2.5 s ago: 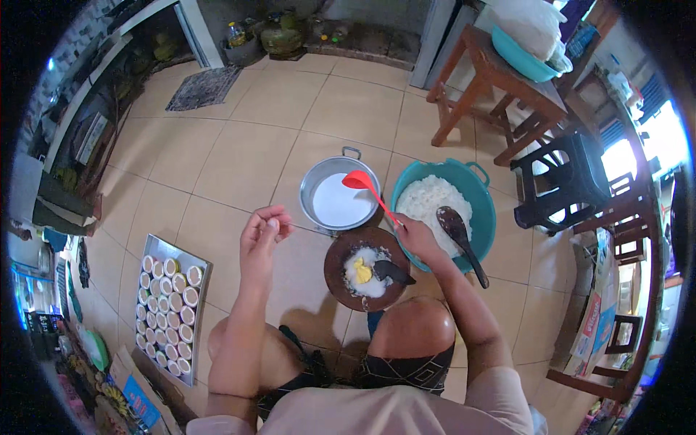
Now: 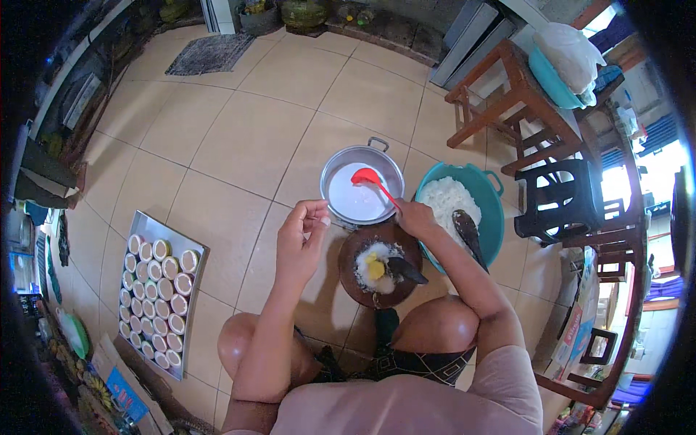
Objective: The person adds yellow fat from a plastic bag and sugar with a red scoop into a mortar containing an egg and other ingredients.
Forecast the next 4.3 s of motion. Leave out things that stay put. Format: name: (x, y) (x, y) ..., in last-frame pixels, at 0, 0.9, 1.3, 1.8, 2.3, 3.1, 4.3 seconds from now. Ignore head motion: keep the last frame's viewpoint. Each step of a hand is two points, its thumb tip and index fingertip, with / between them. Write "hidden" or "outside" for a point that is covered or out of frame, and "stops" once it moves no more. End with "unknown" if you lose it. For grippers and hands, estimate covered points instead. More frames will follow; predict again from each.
red plastic ladle: (377, 183) (387, 189) (386, 191) (372, 191) (358, 196) (348, 202) (426, 245)
left hand: (325, 219)/(324, 207) (326, 218)/(326, 206) (323, 217)/(323, 206) (318, 217)/(318, 205) (307, 212)/(300, 194) (307, 211)/(301, 194) (339, 232)/(329, 209)
right hand: (402, 212)/(402, 206) (405, 213)/(407, 210) (397, 210)/(401, 212) (387, 209)/(389, 211) (373, 210)/(371, 210) (366, 214)/(363, 214) (465, 259)/(461, 263)

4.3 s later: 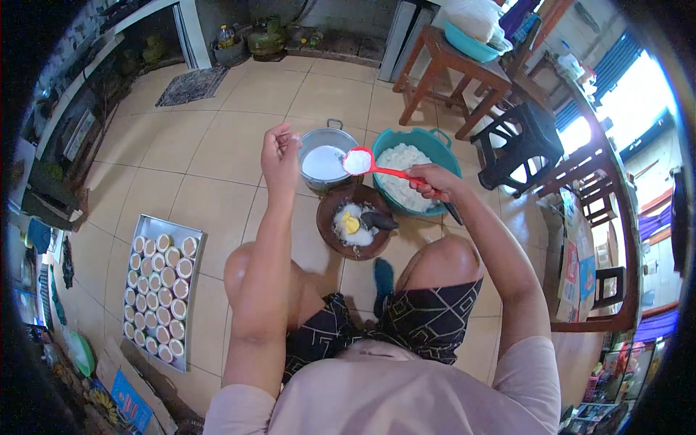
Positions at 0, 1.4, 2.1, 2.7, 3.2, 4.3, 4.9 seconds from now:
red plastic ladle: (375, 169) (366, 218) (367, 217) (343, 150) (349, 154) (346, 165) (333, 174)
left hand: (296, 135)/(290, 125) (271, 98)/(266, 82) (269, 107)/(242, 90) (266, 93)/(243, 88) (261, 95)/(244, 82) (250, 105)/(234, 92) (247, 106)/(234, 91)
right hand: (411, 173)/(409, 178) (389, 264)/(386, 247) (397, 249)/(389, 250) (367, 174)/(364, 165) (369, 175)/(368, 168) (362, 173)/(365, 174) (350, 173)/(355, 178)

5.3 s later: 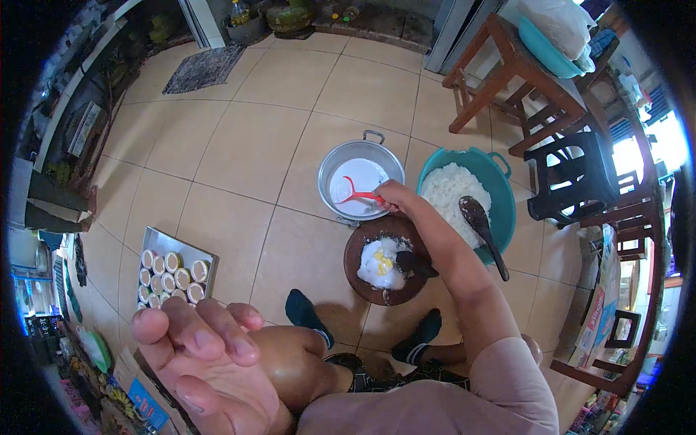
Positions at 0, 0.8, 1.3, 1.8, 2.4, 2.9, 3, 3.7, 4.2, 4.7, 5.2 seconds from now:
red plastic ladle: (355, 195) (366, 183) (405, 224) (407, 261) (403, 255) (401, 258) (402, 258) (408, 263) (381, 170) (379, 197) (384, 188)
left hand: (188, 399)/(148, 287) (193, 410)/(150, 294) (175, 393)/(141, 287) (168, 394)/(132, 289) (169, 396)/(129, 290) (164, 392)/(130, 294) (164, 392)/(128, 295) (156, 415)/(114, 308) (165, 415)/(126, 307) (154, 395)/(123, 303) (154, 389)/(122, 299)
right hand: (372, 194)/(377, 202) (394, 192)/(393, 199) (447, 250)/(441, 256) (432, 293)/(428, 287) (425, 313)/(424, 298) (422, 316)/(422, 299) (422, 316)/(423, 299) (441, 302)/(433, 300) (402, 201)/(404, 195) (412, 198)/(408, 196) (410, 183)/(417, 190)

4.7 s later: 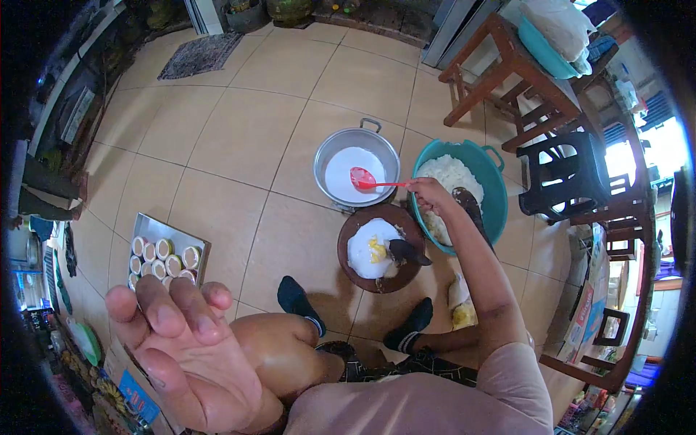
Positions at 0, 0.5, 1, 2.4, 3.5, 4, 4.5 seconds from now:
red plastic ladle: (375, 184) (380, 176) (377, 170) (353, 158) (353, 182) (380, 194) (401, 246)
right hand: (408, 186)/(404, 184) (406, 172)/(413, 178) (401, 160)/(409, 164) (366, 151)/(370, 147) (373, 191)/(370, 181) (419, 218)/(414, 206) (430, 282)/(430, 269)

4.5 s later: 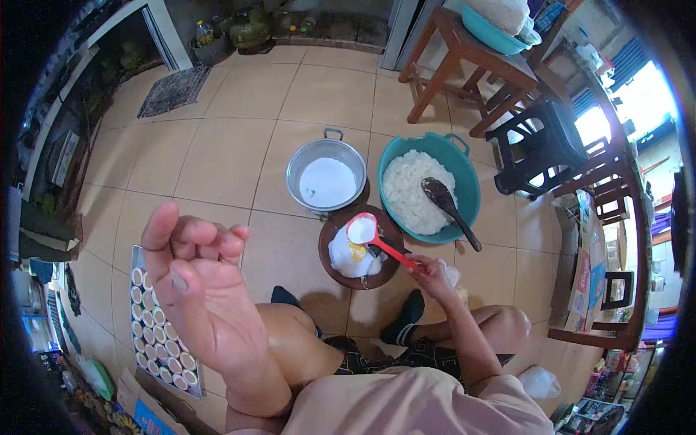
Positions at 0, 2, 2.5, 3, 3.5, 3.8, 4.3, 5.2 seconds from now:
red plastic ladle: (376, 240) (322, 186) (330, 182) (338, 177) (342, 180) (349, 180) (362, 191) (374, 238)
left hand: (174, 275)/(165, 202) (143, 308)/(130, 235) (145, 295)/(132, 231) (150, 298)/(133, 230) (146, 302)/(131, 235) (142, 307)/(128, 239) (138, 311)/(124, 242) (136, 310)/(123, 237)
right hand: (410, 270)/(408, 258) (352, 194)/(352, 193) (356, 187)/(355, 189) (363, 184)/(361, 186) (367, 184)/(368, 185) (364, 188)/(367, 187) (389, 226)/(390, 222) (403, 294)/(402, 286)

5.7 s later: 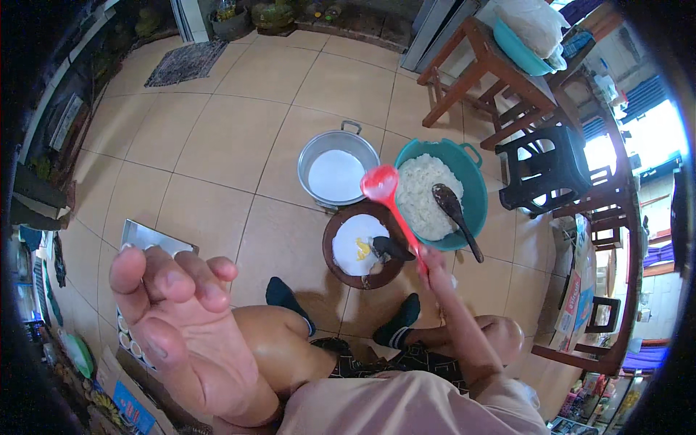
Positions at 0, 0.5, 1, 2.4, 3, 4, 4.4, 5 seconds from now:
red plastic ladle: (390, 202) (360, 155) (366, 160) (345, 189) (338, 169) (395, 214) (393, 243) (393, 244)
left hand: (161, 352)/(135, 234) (167, 295)/(146, 210) (197, 282)/(169, 195) (171, 291)/(145, 209) (166, 296)/(146, 213) (176, 315)/(156, 209) (165, 309)/(153, 205) (160, 329)/(142, 217)
right hand: (421, 251)/(417, 254) (393, 183)/(390, 176) (397, 185)/(394, 178) (366, 189)/(370, 189) (363, 172)/(365, 179) (436, 239)/(429, 245) (419, 284)/(418, 276) (419, 302)/(419, 291)

